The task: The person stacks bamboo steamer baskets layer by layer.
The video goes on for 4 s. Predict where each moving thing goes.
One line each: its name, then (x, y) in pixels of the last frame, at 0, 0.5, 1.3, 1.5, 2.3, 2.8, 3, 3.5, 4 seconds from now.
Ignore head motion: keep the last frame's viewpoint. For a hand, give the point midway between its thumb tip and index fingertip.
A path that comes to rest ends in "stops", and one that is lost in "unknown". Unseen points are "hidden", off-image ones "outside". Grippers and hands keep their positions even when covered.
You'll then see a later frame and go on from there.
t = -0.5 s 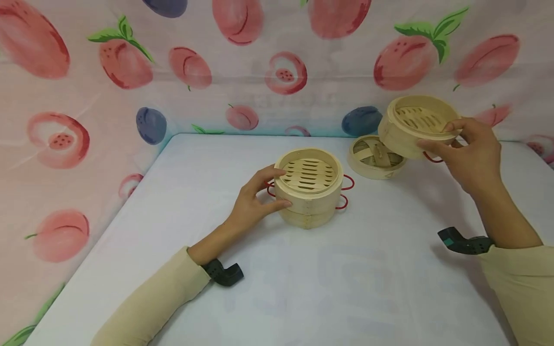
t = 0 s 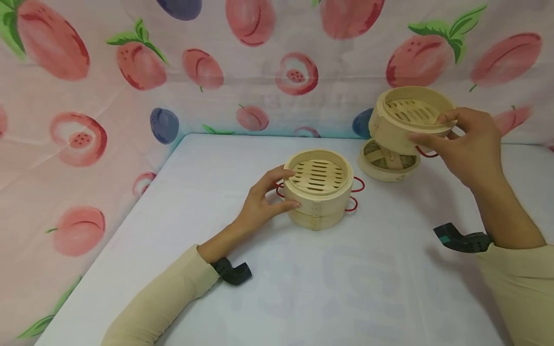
bamboo steamer basket with red handles: (412, 118) (387, 121) (366, 134) (364, 136) (353, 143) (348, 144) (346, 145) (340, 146) (335, 149)
right hand: (425, 130) (401, 134) (380, 147) (378, 150) (368, 154) (363, 156) (361, 157) (354, 159) (349, 162)

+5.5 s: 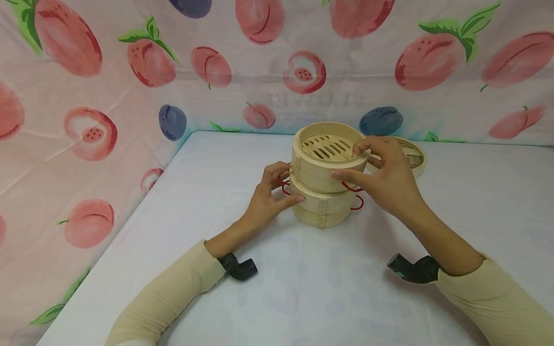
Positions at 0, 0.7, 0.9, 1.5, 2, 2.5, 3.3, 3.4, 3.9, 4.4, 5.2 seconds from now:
right hand: (345, 167) (341, 171) (340, 172) (349, 165) (349, 164) (347, 168) (351, 168) (352, 168) (353, 168) (355, 167) (359, 162)

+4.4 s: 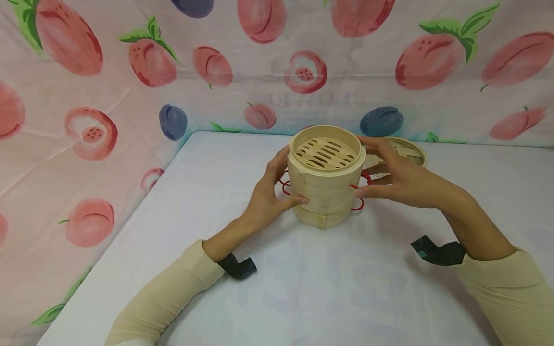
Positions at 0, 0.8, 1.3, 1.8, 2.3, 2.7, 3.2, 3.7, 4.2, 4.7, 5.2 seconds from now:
right hand: (356, 166) (360, 162) (361, 160) (361, 159) (363, 159) (361, 157) stops

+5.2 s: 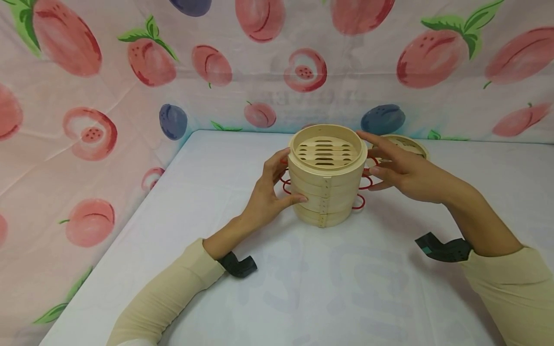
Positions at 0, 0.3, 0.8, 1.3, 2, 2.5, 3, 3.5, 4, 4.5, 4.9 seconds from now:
right hand: (362, 153) (362, 153) (362, 153) (363, 152) (365, 155) (401, 147) (423, 148) (418, 164) (405, 169) (399, 169) (399, 172)

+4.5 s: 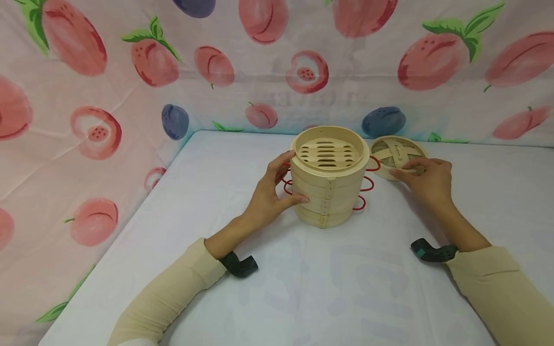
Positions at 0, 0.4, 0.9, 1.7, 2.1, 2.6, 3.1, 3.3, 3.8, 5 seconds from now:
woven bamboo steamer lid: (399, 158) (398, 157) (398, 157) (402, 139) (404, 128) (403, 121) (392, 122) (387, 124) (374, 130) (361, 133)
right hand: (400, 170) (400, 173) (401, 169) (414, 151) (418, 140) (419, 136) (413, 138) (409, 140) (398, 145) (387, 146)

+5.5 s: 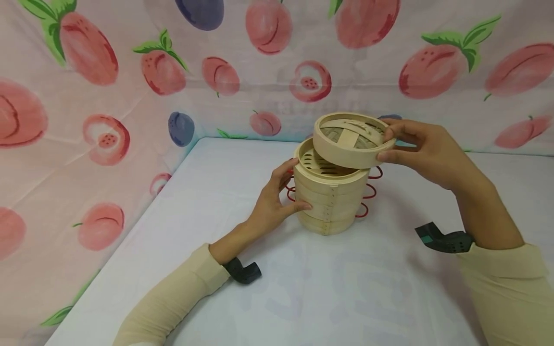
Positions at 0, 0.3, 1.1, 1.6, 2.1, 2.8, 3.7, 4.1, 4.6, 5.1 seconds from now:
woven bamboo steamer lid: (354, 139) (350, 140) (340, 143) (338, 146) (336, 147) stops
right hand: (383, 151) (379, 150) (373, 153) (372, 155) (370, 156) (368, 156) (365, 156) stops

